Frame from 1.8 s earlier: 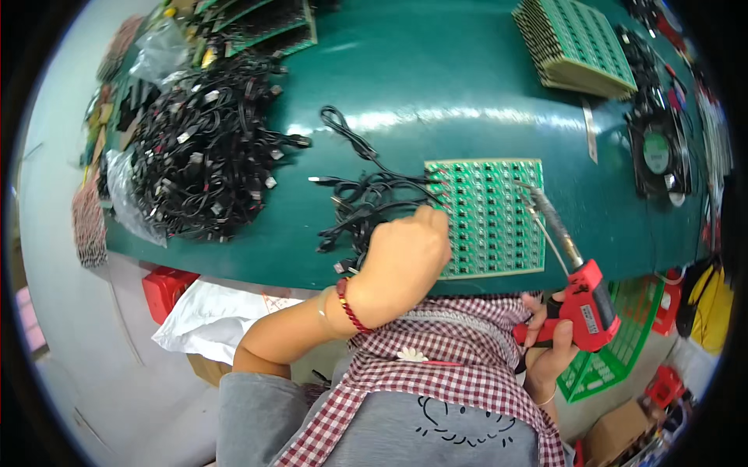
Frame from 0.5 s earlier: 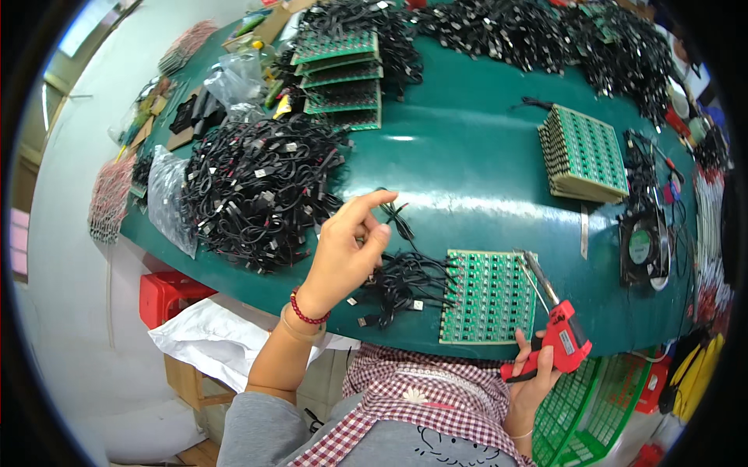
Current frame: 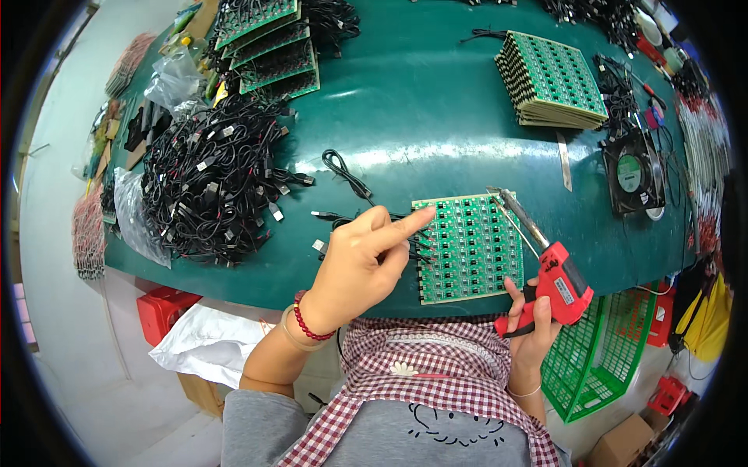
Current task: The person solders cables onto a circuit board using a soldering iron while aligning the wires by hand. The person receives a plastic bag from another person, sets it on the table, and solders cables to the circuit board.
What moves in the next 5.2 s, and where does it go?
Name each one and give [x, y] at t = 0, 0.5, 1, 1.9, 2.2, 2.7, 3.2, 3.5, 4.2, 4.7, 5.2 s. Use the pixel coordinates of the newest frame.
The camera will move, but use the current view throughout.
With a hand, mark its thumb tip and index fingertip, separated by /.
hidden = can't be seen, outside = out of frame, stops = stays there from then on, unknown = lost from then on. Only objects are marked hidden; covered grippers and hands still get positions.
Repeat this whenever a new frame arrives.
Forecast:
red soldering gun: [561, 281] [568, 307] [533, 341] [554, 331] [547, 343] [533, 347] [528, 348] [525, 349] [532, 352] [526, 350] [534, 352]
black USB cable: [339, 243] [348, 272] [349, 276] stops
left hand: [396, 247]/[428, 216] [408, 287]/[438, 272] [407, 293]/[436, 273] [411, 298]/[444, 288] [408, 297]/[431, 279] [408, 293]/[426, 277] stops
right hand: [542, 296]/[536, 278] [552, 325]/[542, 302] [516, 362]/[507, 344] [534, 352]/[526, 326] [527, 363]/[513, 349] [513, 367]/[500, 361] [506, 369]/[498, 365] [502, 368]/[495, 359] [509, 370]/[499, 364] [506, 369]/[497, 367] [504, 373]/[497, 360]

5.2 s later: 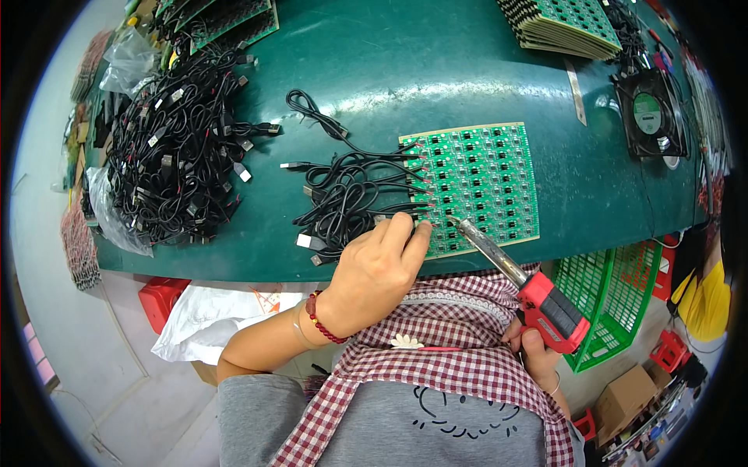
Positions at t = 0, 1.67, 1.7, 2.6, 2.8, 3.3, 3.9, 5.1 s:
left hand: [410, 249]/[425, 224] [410, 248]/[424, 224] [410, 248]/[424, 224] [425, 228]/[422, 228] [427, 232]/[420, 232] [428, 232]/[419, 234] [411, 218]/[418, 208] [424, 220]/[423, 219]

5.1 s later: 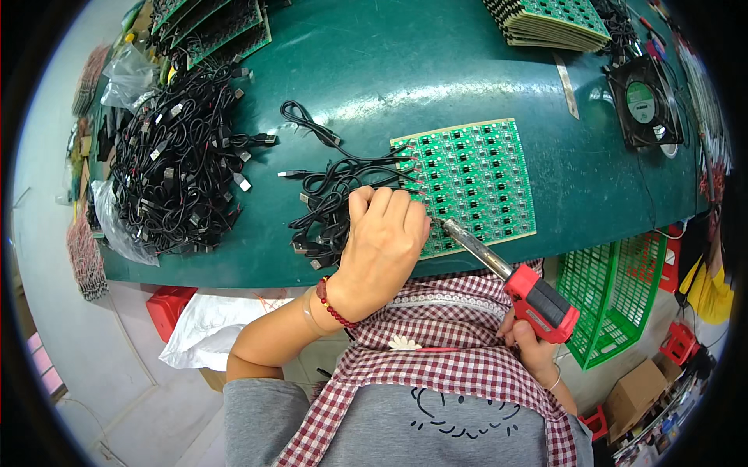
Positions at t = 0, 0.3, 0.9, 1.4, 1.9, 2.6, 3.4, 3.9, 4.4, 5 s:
red soldering gun: [538, 301] [547, 302] [546, 301] [572, 289] [586, 262] [610, 216] [549, 208] [591, 208] [603, 233] [604, 230]
black USB cable: [327, 243] [329, 243] [330, 242] [291, 260] [291, 260] [291, 260] hidden hidden hidden hidden
black USB cable: hidden hidden hidden hidden hidden [186, 68] [276, 204] [343, 208] [330, 221] [328, 218]
left hand: [419, 222]/[418, 221] [420, 224]/[418, 221] [415, 221]/[417, 218] [376, 194]/[399, 174] [249, 118]/[242, 117] [187, 72]/[166, 52] [271, 190]/[270, 181] [434, 198]/[453, 187] [432, 191]/[447, 167] [427, 188]/[441, 165]
right hand: [516, 322]/[506, 327] [525, 324]/[511, 328] [524, 324]/[511, 323] [550, 308]/[532, 307] [574, 282]/[563, 263] [603, 236]/[582, 218] [530, 224]/[515, 209] [572, 221]/[555, 211] [591, 247]/[571, 233] [589, 246]/[569, 232]

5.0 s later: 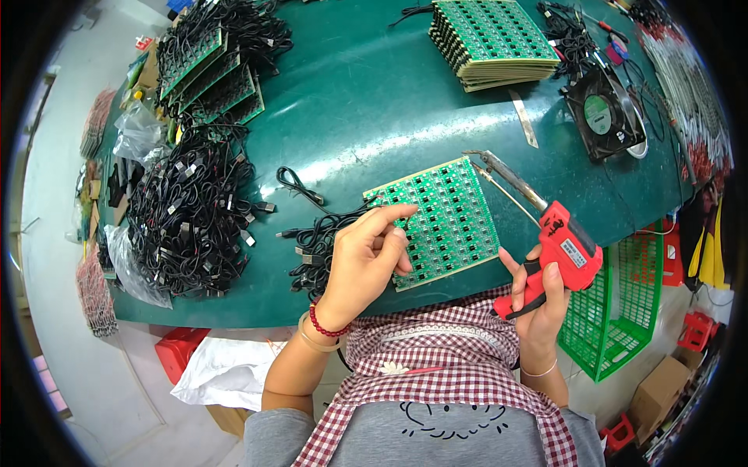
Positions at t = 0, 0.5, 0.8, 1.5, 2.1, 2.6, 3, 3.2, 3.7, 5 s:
red soldering gun: [568, 245] [567, 245] [568, 269] [528, 321] [525, 326] [534, 326] [534, 327] [533, 329] [523, 331] [557, 320]
left hand: [401, 233]/[411, 212] [405, 248]/[423, 234] [401, 277]/[401, 267] [398, 273]/[398, 271] [399, 272]/[399, 272] [399, 274]/[398, 271] [399, 273]/[398, 270] [399, 274]/[398, 270] [395, 276]/[400, 271] [393, 278]/[400, 271]
right hand: [554, 263]/[536, 253] [556, 263]/[533, 255] [557, 289]/[535, 273] [512, 346]/[502, 335] [498, 351]/[498, 341] [512, 350]/[506, 343] [510, 352]/[504, 346] [507, 354]/[502, 348] [503, 353]/[498, 352] [537, 343]/[524, 330]

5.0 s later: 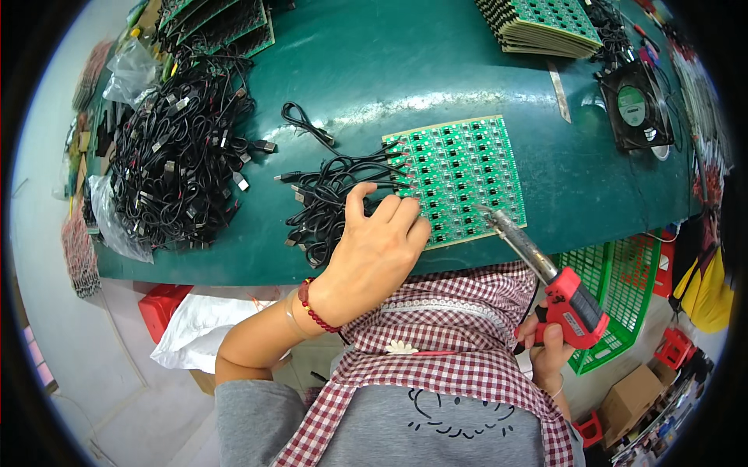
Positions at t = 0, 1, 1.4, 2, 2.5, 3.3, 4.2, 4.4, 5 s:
red soldering gun: [574, 306] [689, 220] [685, 271] [682, 259] [680, 269] [677, 259] [661, 248] [657, 250] [640, 263]
black USB cable: [325, 231] [344, 226] [344, 226] [344, 226] [344, 226] [344, 226] [344, 226] hidden hidden
black USB cable: hidden hidden hidden [248, 68] [283, 37] [404, 70] [172, 98] [315, 245] [318, 257]
left hand: [408, 237]/[417, 230] [322, 159]/[328, 142] [249, 73]/[253, 55] [231, 96]/[225, 94] [282, 43]/[274, 38] [406, 50]/[410, 41] [176, 105]/[183, 75] [309, 201]/[342, 162] [405, 241]/[438, 231]
right hand: [554, 328]/[537, 312] [679, 213]/[675, 214] [677, 264]/[674, 249] [670, 257]/[669, 241] [671, 269]/[667, 247] [665, 261]/[660, 237] [649, 254]/[641, 233] [646, 253]/[638, 235] [626, 271]/[618, 248]

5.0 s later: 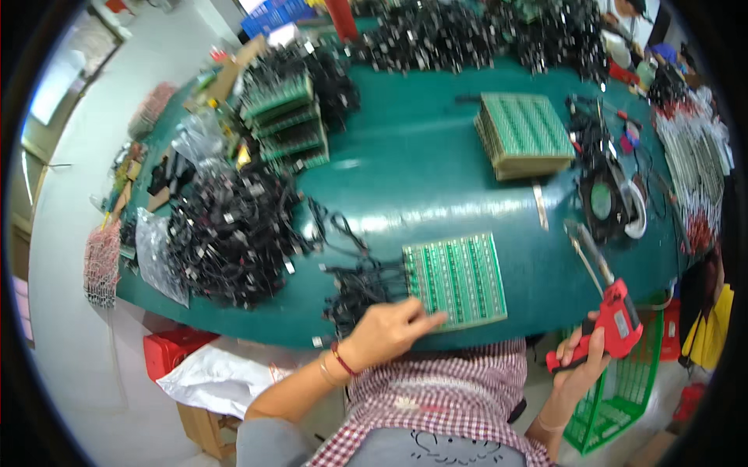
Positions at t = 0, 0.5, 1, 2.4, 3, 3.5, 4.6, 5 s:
red soldering gun: [617, 320] [613, 323] [601, 325] [568, 319] [569, 319] [571, 320] [531, 379] [538, 377]
left hand: [417, 323]/[443, 315] [416, 327]/[442, 309] [414, 330]/[446, 315] [418, 322]/[435, 301] [423, 323]/[431, 308] [427, 326]/[434, 314] [420, 326]/[428, 321] [420, 326]/[428, 321]
right hand: [603, 329]/[597, 314] [599, 335]/[591, 320] [586, 336]/[577, 322] [549, 338]/[538, 323] [550, 337]/[539, 322] [550, 340]/[541, 323] [507, 398]/[507, 388] [513, 399]/[511, 391]

